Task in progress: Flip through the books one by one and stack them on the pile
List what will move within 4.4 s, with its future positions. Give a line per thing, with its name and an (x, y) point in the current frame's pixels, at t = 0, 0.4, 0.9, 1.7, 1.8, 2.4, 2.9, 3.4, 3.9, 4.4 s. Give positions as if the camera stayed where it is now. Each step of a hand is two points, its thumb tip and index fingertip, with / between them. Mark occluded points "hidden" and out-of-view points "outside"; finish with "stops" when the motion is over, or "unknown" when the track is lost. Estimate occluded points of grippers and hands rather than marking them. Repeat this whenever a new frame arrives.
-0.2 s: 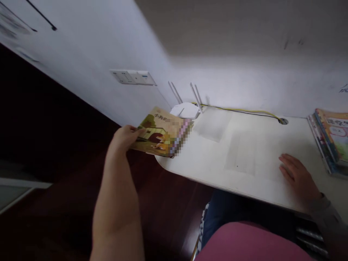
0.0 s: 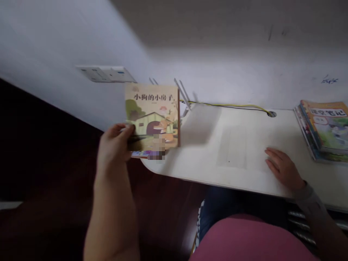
yellow picture book with a house on the cover: (152, 117) (261, 138) (269, 142) (265, 142) (261, 138) (228, 144) (228, 144) (227, 144) (231, 139) (244, 143)
left hand: (139, 125)/(134, 129) (244, 145)/(241, 144) (245, 163)/(247, 155) (220, 151)/(219, 142) (215, 153)/(216, 144) (211, 156)/(214, 146) (209, 155)/(213, 147) (209, 155)/(213, 147) (234, 154)/(227, 132) (270, 168)/(273, 154)
right hand: (266, 162)/(262, 152) (265, 165)/(267, 150) (276, 164)/(271, 155) (275, 162)/(272, 152) (267, 159)/(268, 145) (221, 161)/(219, 152) (218, 165)/(218, 154) (221, 163)/(222, 162) (241, 156)/(236, 156) (273, 167)/(272, 157)

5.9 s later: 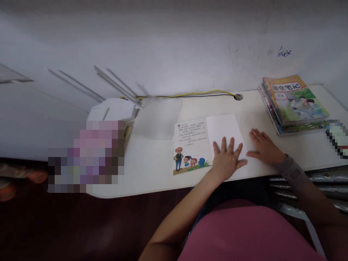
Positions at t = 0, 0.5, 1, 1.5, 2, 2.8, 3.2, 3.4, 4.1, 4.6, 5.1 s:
yellow picture book with a house on the cover: (209, 143) (210, 143) (211, 142) (212, 140) (213, 139) (217, 139) (219, 138) (220, 137) (218, 139) (220, 140) (221, 138)
clear plastic book cover: (206, 143) (206, 143) (206, 143) (206, 143) (206, 143) (206, 143) (206, 143) (206, 143) (211, 139) stops
right hand: (245, 154)/(248, 132) (245, 154)/(249, 133) (246, 154)/(248, 132) (247, 152)/(249, 132) (249, 151)/(251, 130) (248, 152)/(252, 130) (248, 152)/(251, 130) (249, 151)/(252, 130) (211, 162)/(210, 141) (213, 161)/(211, 141) (215, 160)/(213, 140)

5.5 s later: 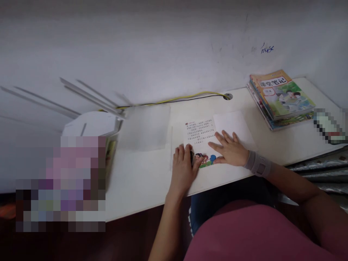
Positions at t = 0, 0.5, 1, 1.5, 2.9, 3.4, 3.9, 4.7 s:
yellow picture book with a house on the cover: (216, 141) (218, 140) (220, 140) (220, 140) (220, 139) (224, 135) (228, 135) (241, 132)
clear plastic book cover: (207, 142) (208, 141) (210, 141) (209, 141) (216, 139) (216, 139) (216, 139) (213, 135)
left hand: (201, 158)/(189, 145) (201, 158)/(189, 145) (202, 159)/(190, 145) (201, 159)/(190, 145) (190, 146)/(186, 137) (246, 149)/(240, 128) (214, 149)/(210, 135) (220, 148)/(215, 138)
right hand: (212, 163)/(209, 143) (214, 162)/(211, 143) (216, 162)/(212, 143) (217, 162)/(213, 143) (222, 161)/(220, 148) (249, 139)/(252, 118) (265, 139)/(262, 127) (220, 138)/(214, 125)

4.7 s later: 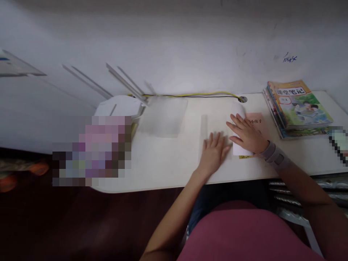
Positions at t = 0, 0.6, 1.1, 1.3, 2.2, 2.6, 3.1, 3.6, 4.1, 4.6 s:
yellow picture book with a house on the cover: (251, 134) (245, 135) (243, 134) (245, 137) (244, 138) (243, 137) (243, 137) (241, 138) stops
clear plastic book cover: (223, 133) (213, 134) (210, 135) (212, 134) (210, 134) (210, 135) (210, 137) (209, 138) stops
left hand: (229, 146)/(225, 136) (219, 150)/(208, 138) (225, 154)/(214, 139) (227, 154)/(213, 139) (228, 155)/(214, 138) (227, 155)/(213, 140) (241, 165)/(242, 147) (236, 162)/(239, 148) (232, 162)/(235, 149) (230, 162)/(232, 148)
right hand: (230, 137)/(226, 124) (221, 136)/(218, 129) (226, 124)/(226, 108) (230, 125)/(230, 111) (227, 127)/(227, 117) (229, 126)/(230, 112) (231, 134)/(231, 119) (231, 136)/(230, 119) (230, 140)/(228, 123) (228, 141)/(228, 124)

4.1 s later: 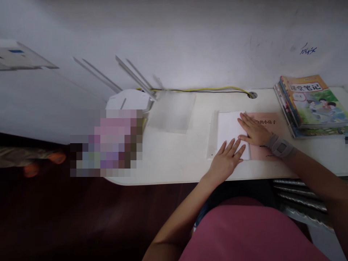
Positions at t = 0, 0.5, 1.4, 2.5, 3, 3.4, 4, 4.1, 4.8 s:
yellow picture book with a house on the cover: (249, 136) (249, 136) (248, 135) (246, 133) stops
clear plastic book cover: (216, 134) (216, 134) (214, 133) (216, 133) (212, 131) (215, 132) (215, 128) (214, 127) (215, 134)
left hand: (241, 159)/(244, 146) (239, 160)/(241, 146) (225, 159)/(215, 140) (246, 173)/(237, 148) (239, 173)/(234, 150) (220, 162)/(211, 142) (227, 166)/(213, 147) (227, 168)/(214, 146) (221, 160)/(213, 147)
right hand: (239, 137)/(237, 119) (237, 138)/(237, 120) (234, 151)/(236, 131) (235, 145)/(233, 131) (231, 135)/(232, 120) (234, 132)/(233, 126) (212, 164)/(202, 144) (212, 159)/(203, 140) (208, 122)/(202, 118)

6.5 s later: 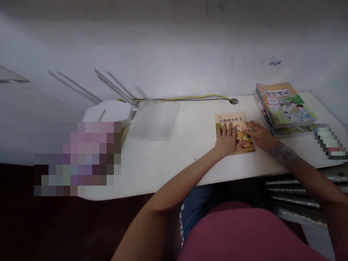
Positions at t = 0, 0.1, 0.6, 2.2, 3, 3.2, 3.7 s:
yellow picture book with a house on the cover: (234, 133) (234, 133) (232, 133) (233, 132) (250, 131) (275, 118) (278, 99)
clear plastic book cover: (234, 133) (234, 133) (232, 133) (233, 132) (250, 131) (275, 118) (278, 99)
left hand: (245, 140)/(235, 126) (245, 142)/(236, 127) (246, 172)/(251, 151) unknown
right hand: (252, 134)/(242, 132) (252, 135)/(241, 132) (227, 143)/(218, 136) (248, 145)/(245, 134) (272, 143)/(273, 129) (293, 129)/(289, 125) (296, 103)/(293, 102)

